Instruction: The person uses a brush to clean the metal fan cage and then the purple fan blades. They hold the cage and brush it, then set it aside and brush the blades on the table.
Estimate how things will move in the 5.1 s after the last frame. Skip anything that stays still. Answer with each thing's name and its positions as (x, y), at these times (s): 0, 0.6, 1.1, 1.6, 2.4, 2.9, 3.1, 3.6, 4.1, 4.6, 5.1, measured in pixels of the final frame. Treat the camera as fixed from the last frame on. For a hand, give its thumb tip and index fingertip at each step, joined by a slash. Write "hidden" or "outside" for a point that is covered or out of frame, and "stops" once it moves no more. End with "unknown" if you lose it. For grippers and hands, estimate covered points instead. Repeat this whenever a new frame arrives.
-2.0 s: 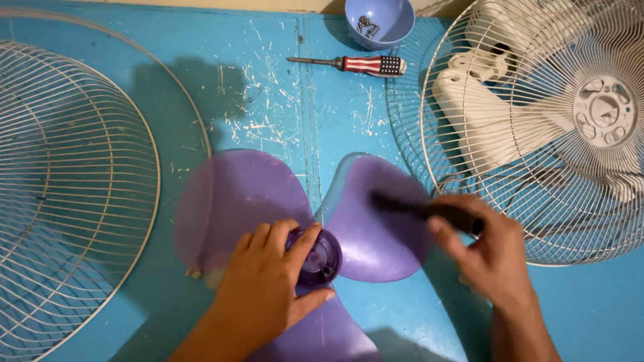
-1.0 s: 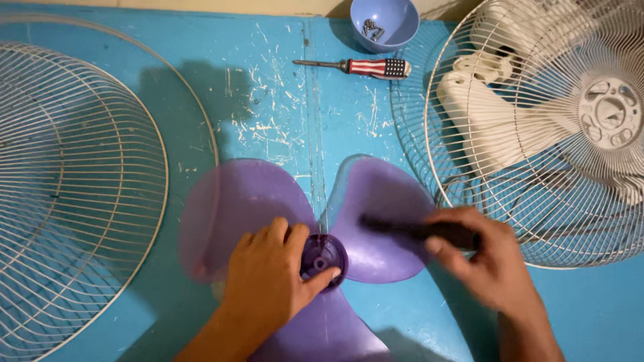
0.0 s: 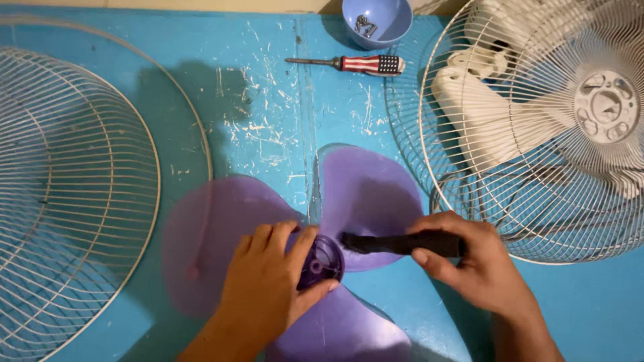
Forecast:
purple three-blade fan propeller: (315, 263) (316, 268) (312, 265) (309, 260) (317, 276) (327, 289) (326, 291) (318, 275) (312, 260) (307, 245) (307, 245)
black cleaning brush: (404, 244) (404, 263) (401, 265) (417, 235) (415, 231) (433, 190) (410, 200) (439, 184) (400, 249) (407, 232) (424, 215)
left hand: (335, 286)/(314, 228) (331, 286)/(310, 238) (331, 278)/(302, 241) (325, 273)/(299, 230) (331, 292)/(313, 253) (336, 309)/(325, 265) (338, 308)/(324, 261) (329, 292)/(316, 246) (326, 275)/(305, 233) (321, 256)/(305, 214) (320, 257)/(301, 215)
right hand: (413, 254)/(411, 229) (418, 276)/(410, 252) (419, 280)/(412, 257) (428, 246)/(428, 231) (427, 241)/(428, 220) (434, 206)/(444, 184) (414, 214)/(419, 190) (444, 198)/(455, 183) (412, 258)/(410, 238) (422, 244)/(420, 225) (437, 224)/(439, 208)

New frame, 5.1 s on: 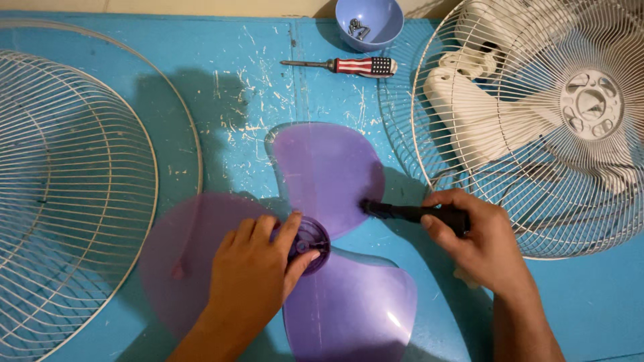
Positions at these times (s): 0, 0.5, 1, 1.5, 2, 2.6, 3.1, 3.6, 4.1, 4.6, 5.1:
purple three-blade fan propeller: (302, 245) (304, 247) (303, 249) (306, 259) (308, 260) (315, 270) (320, 280) (320, 274) (321, 244) (310, 238) (312, 242)
black cleaning brush: (416, 214) (407, 224) (408, 220) (419, 207) (409, 216) (407, 203) (412, 178) (393, 230) (411, 236) (402, 223) (401, 231)
left hand: (315, 257)/(296, 217) (318, 259)/(298, 217) (317, 259)/(296, 221) (318, 273)/(301, 224) (317, 272)/(305, 226) (319, 281)/(313, 242) (323, 297)/(320, 250) (327, 289)/(317, 247) (327, 255)/(318, 218) (319, 246)/(293, 219) (329, 271)/(319, 210)
right hand: (427, 223)/(430, 207) (418, 233)/(419, 217) (420, 228)/(423, 215) (432, 218)/(436, 205) (420, 223)/(422, 209) (417, 211)/(420, 197) (418, 194)/(428, 181) (407, 241)/(402, 222) (428, 249)/(423, 232) (414, 235)/(419, 210) (412, 240)/(416, 224)

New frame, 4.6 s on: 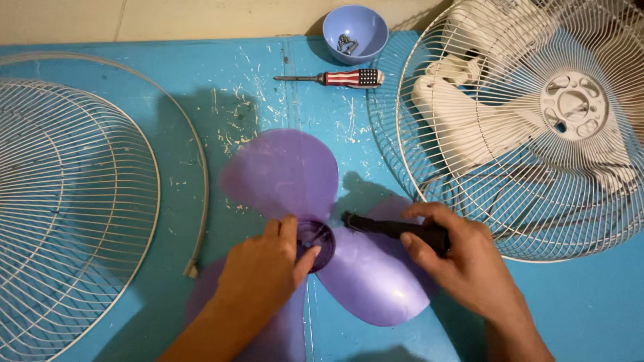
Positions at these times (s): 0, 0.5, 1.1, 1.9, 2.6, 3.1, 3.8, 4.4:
purple three-blade fan propeller: (308, 245) (309, 248) (306, 259) (301, 273) (302, 272) (301, 274) (306, 282) (310, 281)
black cleaning brush: (395, 229) (394, 237) (368, 247) (395, 206) (393, 205) (376, 253) (374, 253) (391, 235)
left hand: (317, 253)/(291, 227) (327, 277)/(316, 218) (331, 284)/(307, 240) (320, 304)/(306, 238) (314, 305)/(303, 240) (309, 284)/(299, 243) (313, 292)/(294, 259) (319, 293)/(298, 258)
right hand: (407, 241)/(411, 216) (405, 245)/(409, 230) (374, 261)/(377, 236) (398, 216)/(409, 201) (399, 216)/(408, 200) (387, 259)/(387, 240) (384, 260)/(387, 240) (400, 241)/(404, 226)

